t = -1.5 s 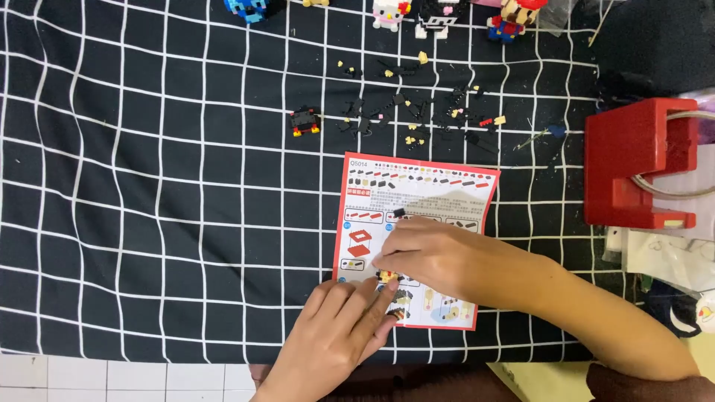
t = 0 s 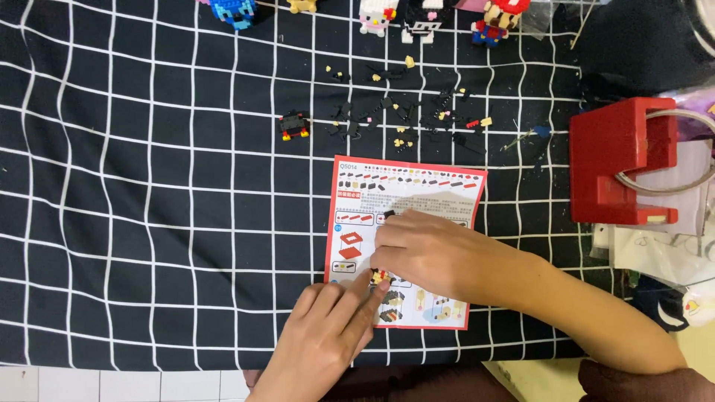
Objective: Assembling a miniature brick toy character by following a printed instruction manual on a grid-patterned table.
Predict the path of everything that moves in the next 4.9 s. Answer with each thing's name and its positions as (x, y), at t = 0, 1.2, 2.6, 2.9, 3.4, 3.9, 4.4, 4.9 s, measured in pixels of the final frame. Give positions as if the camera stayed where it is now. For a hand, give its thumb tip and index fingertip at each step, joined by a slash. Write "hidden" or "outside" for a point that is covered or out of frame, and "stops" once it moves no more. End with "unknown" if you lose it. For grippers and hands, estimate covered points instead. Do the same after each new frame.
long black brick: hidden hidden (422, 235) (420, 235) (421, 230) (421, 234) (410, 231) (399, 228)
left hand: (371, 312)/(384, 282) (371, 289)/(383, 279) (368, 292)/(385, 279) (369, 290)/(384, 279) (373, 293)/(385, 280) (380, 300)/(386, 280) (378, 295)/(387, 279) (377, 291)/(387, 277)
right hand: (386, 267)/(380, 273) (386, 267)/(401, 278) (448, 235)/(447, 244) (447, 238)/(442, 247) (446, 235)/(447, 247) (437, 232)/(439, 241) (447, 236)/(442, 250) (435, 255)/(419, 267)

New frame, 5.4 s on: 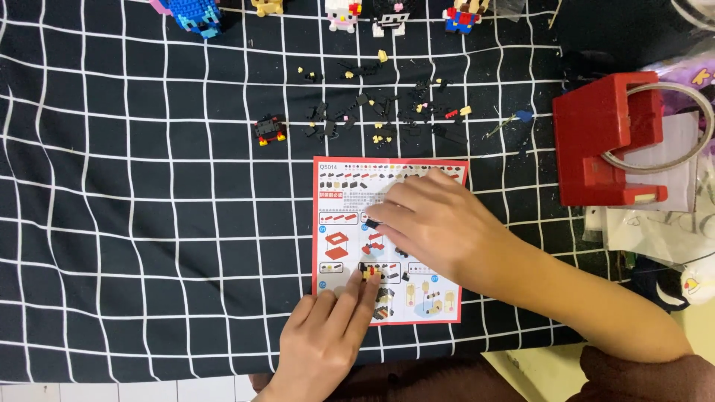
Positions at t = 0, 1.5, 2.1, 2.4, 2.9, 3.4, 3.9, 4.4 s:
right hand: (379, 230)/(372, 216) (423, 236)/(400, 227) (428, 240)/(400, 228) (433, 245)/(400, 225) (434, 244)/(421, 259) (412, 241)/(428, 249) (416, 251)/(404, 246) (424, 254)/(400, 241)

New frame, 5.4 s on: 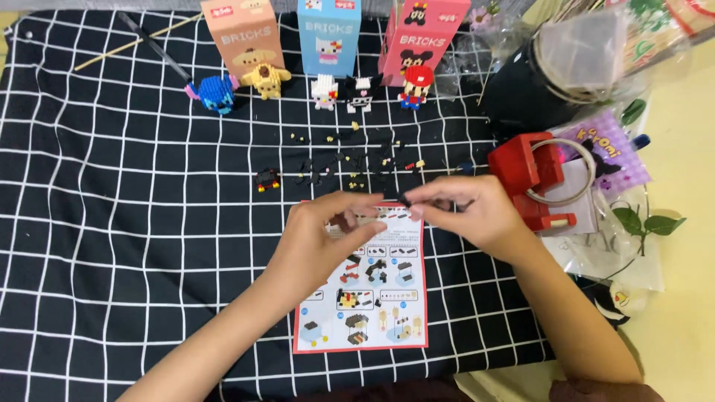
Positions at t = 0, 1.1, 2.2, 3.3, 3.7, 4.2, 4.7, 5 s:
small black brick plate: (403, 201) (386, 232) (373, 280) hidden hidden hidden hidden hidden
left hand: (377, 231)/(382, 202) (376, 237)/(380, 226) (367, 288)/(377, 273) (351, 313)/(336, 290) (351, 312)/(340, 291) (351, 313)/(338, 295) (352, 317)/(341, 304) (323, 313)/(322, 297)
right hand: (412, 213)/(402, 199) (401, 244)/(388, 234) (378, 292)/(366, 273) (368, 281)/(368, 293) (362, 282)/(374, 295) (369, 284)/(370, 284) (388, 257)/(383, 254) (367, 270)/(355, 266)

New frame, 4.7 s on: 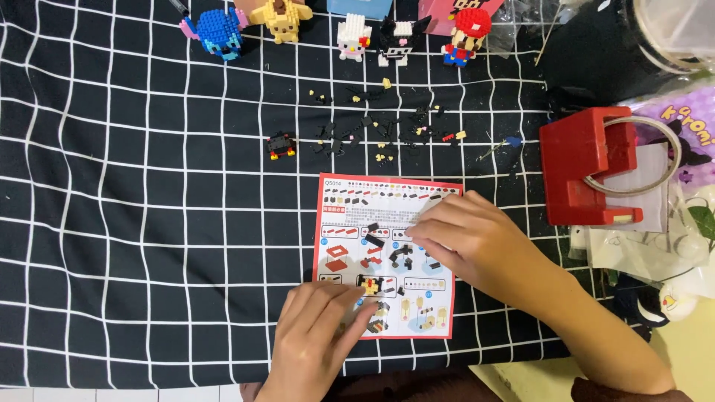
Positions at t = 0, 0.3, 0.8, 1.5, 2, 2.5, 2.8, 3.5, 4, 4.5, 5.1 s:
short black brick: (373, 227) (373, 227) (371, 228) (367, 229) (374, 235) (382, 242) (386, 245) (371, 276) (371, 277) (375, 278) hidden
left hand: (374, 310)/(363, 296) (343, 304)/(342, 287) (365, 325)/(349, 306) (358, 327)/(348, 307) (367, 331)/(368, 303) (369, 326)/(379, 298) (369, 328)/(380, 298) (374, 328)/(381, 294) stops
right hand: (417, 245)/(412, 241) (392, 257)/(379, 252) (392, 236)/(375, 232) (389, 249)/(370, 235) (391, 251)/(376, 246) (391, 249)/(374, 247) (399, 245)/(391, 247) (385, 267)/(375, 274) (382, 269)/(380, 281) (386, 274)/(369, 274) (385, 282)/(374, 284)

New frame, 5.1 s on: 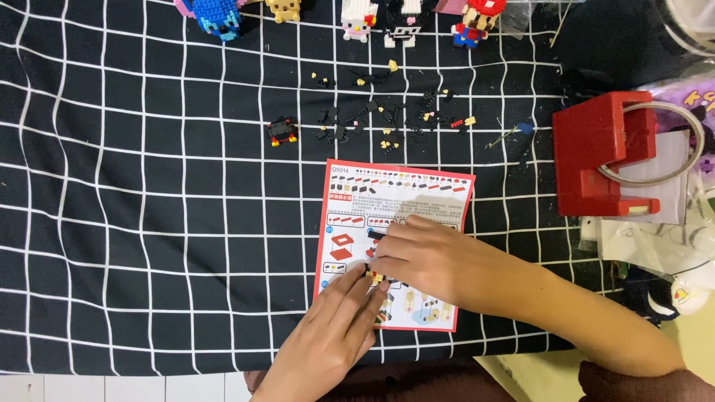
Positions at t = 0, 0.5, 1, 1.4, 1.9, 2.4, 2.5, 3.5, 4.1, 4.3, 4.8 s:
right hand: (390, 273)/(379, 274) (386, 272)/(395, 278) (395, 266)/(397, 273) (414, 246)/(406, 254) (383, 258)/(373, 260) (381, 260)/(367, 265) (384, 256)/(379, 264) (375, 260)/(392, 269) (384, 266)/(373, 258) (390, 275)/(374, 263) (386, 280)/(372, 264)

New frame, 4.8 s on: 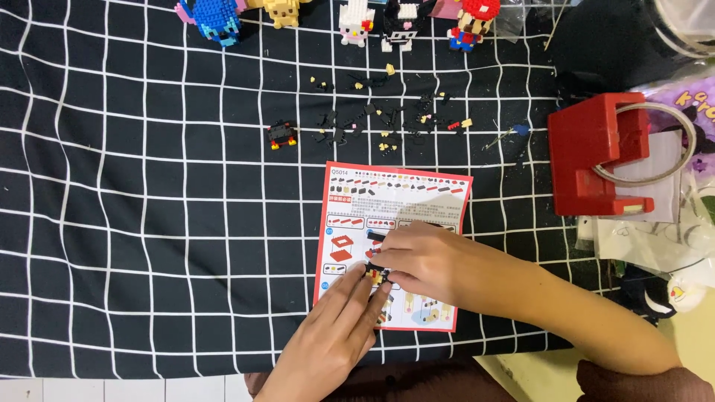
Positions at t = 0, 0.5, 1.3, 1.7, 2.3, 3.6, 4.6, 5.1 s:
left hand: (382, 326)/(388, 285) (382, 324)/(387, 286) (381, 325)/(386, 286) (381, 324)/(387, 287) (381, 324)/(386, 286) (357, 307)/(341, 293) (357, 307)/(341, 292) (356, 307)/(348, 300)
right hand: (385, 280)/(372, 264) (384, 276)/(383, 274) (386, 277)/(386, 272) (390, 279)/(377, 267) (389, 274)/(394, 277) (405, 243)/(384, 236) (399, 249)/(380, 240) (396, 237)/(396, 242)

